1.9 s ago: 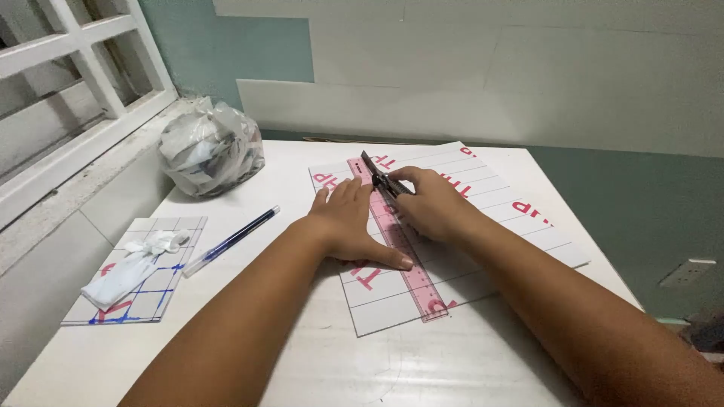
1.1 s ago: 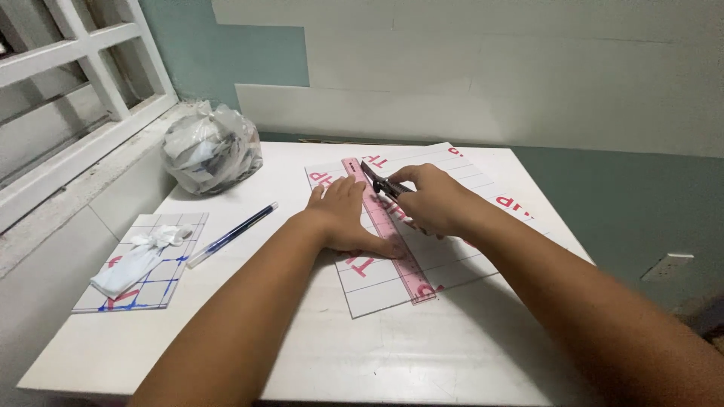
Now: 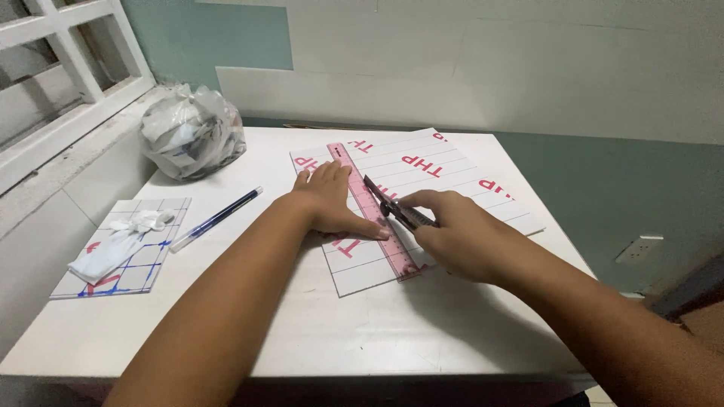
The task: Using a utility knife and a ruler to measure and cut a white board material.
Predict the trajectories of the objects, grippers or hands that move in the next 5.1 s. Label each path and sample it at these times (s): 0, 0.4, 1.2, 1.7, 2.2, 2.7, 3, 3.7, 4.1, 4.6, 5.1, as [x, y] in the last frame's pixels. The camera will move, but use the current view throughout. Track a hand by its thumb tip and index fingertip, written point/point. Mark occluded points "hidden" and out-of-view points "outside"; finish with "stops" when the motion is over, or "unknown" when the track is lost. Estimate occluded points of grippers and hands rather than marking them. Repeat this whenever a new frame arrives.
silver utility knife: [404, 215] [422, 242] [458, 302] [476, 330] [498, 360] [512, 375] [473, 255] [371, 164] [369, 166] [368, 169] [372, 178]
right hand: [430, 245]/[410, 210] [461, 271]/[435, 234] [506, 342]/[450, 282] [527, 378]/[467, 308] outside/[490, 337] outside/[496, 327] [533, 307]/[486, 232] [388, 179]/[376, 152] [386, 177]/[375, 152] [385, 177]/[373, 154] [390, 191]/[379, 166]

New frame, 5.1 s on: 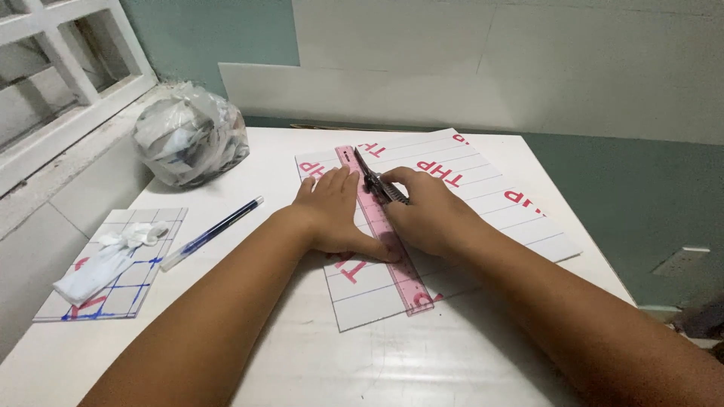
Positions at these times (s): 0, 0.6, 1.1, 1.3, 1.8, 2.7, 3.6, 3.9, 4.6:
silver utility knife: [382, 190] [398, 225] [426, 264] [435, 284] [463, 329] [491, 376] outside outside outside
right hand: [402, 207]/[391, 176] [424, 259]/[411, 214] [459, 306]/[434, 247] [475, 325]/[442, 268] [509, 386]/[454, 308] outside/[483, 353] outside/[515, 391] outside/[519, 396] outside/[527, 399]

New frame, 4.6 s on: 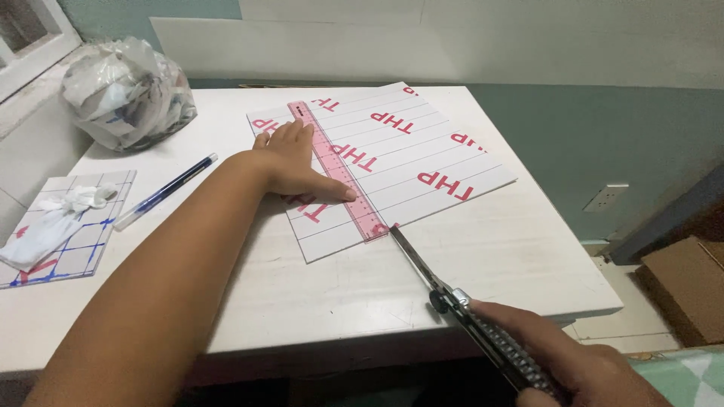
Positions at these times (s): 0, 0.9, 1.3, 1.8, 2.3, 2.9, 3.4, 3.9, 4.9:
silver utility knife: [471, 322] [441, 282] [439, 285] [461, 307] [484, 317] [426, 254] [435, 269] [466, 306] [412, 234]
right hand: [537, 392]/[476, 300] [494, 335]/[441, 269] [489, 341]/[441, 272] [521, 369]/[464, 293] [552, 375]/[487, 292] [472, 297]/[420, 239] [480, 316]/[433, 256] [527, 363]/[466, 289] [458, 274]/[410, 219]

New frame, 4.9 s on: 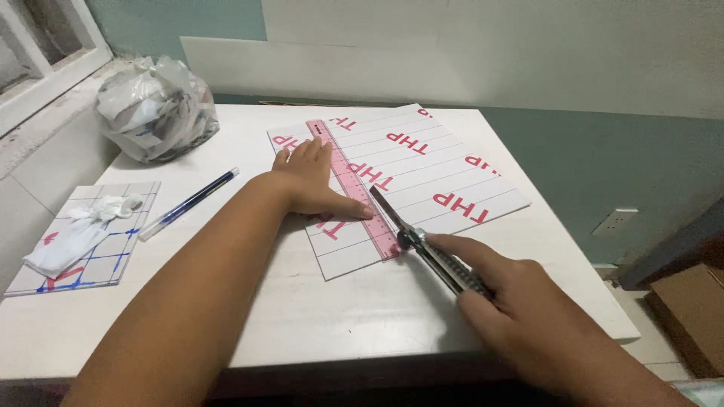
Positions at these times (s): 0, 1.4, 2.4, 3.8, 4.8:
silver utility knife: [430, 256] [409, 237] [432, 268] [471, 322] [423, 170]
left hand: [370, 215]/[328, 142] [370, 216]/[326, 142] [371, 213]/[326, 141] [367, 210]/[325, 143] [350, 186]/[330, 151]
right hand: [476, 298]/[427, 240] [445, 266]/[408, 229] [474, 308]/[429, 262] [524, 376]/[467, 306] [461, 204]/[418, 165]

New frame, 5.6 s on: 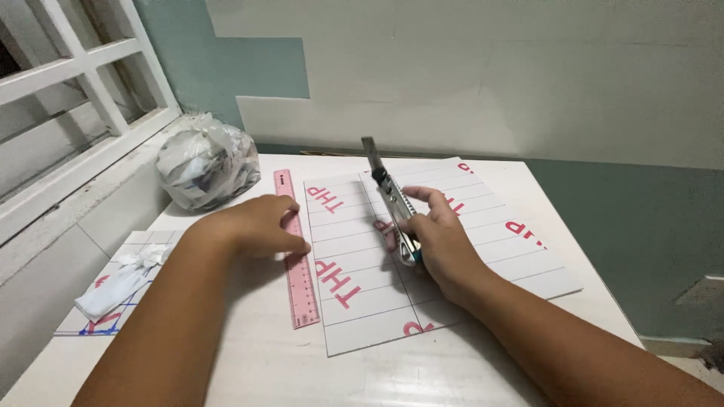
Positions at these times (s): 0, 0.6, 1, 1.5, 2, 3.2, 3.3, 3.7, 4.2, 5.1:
silver utility knife: [395, 205] [385, 192] [430, 238] [434, 259] [415, 248] [423, 250] [425, 251] [421, 253] [414, 249] [408, 247]
left hand: [309, 253]/[292, 212] [377, 179]/[399, 176] [445, 235]/[432, 227] [439, 226]/[445, 250] [421, 210]/[433, 246] [430, 226]/[421, 239] [431, 224]/[427, 242] [428, 221]/[424, 241] [420, 212]/[425, 241] [417, 215]/[416, 232]
right hand: [405, 224]/[401, 195] [394, 209]/[390, 213] [463, 169]/[434, 220] [448, 186]/[446, 223] [433, 198]/[448, 208] [442, 189]/[428, 224] [446, 188]/[430, 223] [438, 193]/[429, 208] [433, 199]/[429, 203] [439, 194]/[426, 216]

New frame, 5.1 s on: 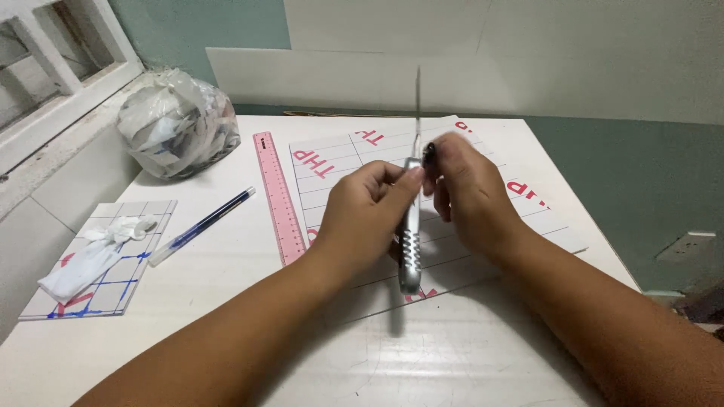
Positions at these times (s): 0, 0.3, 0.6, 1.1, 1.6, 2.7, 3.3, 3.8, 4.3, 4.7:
silver utility knife: [411, 209] [418, 214] [421, 218] [407, 208] [412, 215] [380, 175] [386, 179] [382, 180] [379, 180] [387, 182]
left hand: [422, 173]/[418, 193] [424, 175]/[424, 201] [429, 184]/[424, 204] [413, 173]/[412, 193] [414, 178]/[416, 201] [365, 131]/[374, 146] [370, 136]/[381, 151] [367, 134]/[381, 156] [358, 139]/[379, 159] [378, 137]/[381, 152]
right hand: [445, 150]/[428, 175] [437, 155]/[425, 177] [449, 143]/[424, 187] [433, 153]/[422, 153] [432, 151]/[423, 168] [409, 179]/[405, 214] [413, 184]/[405, 201] [403, 193]/[402, 199] [403, 196]/[399, 199] [411, 182]/[403, 218]

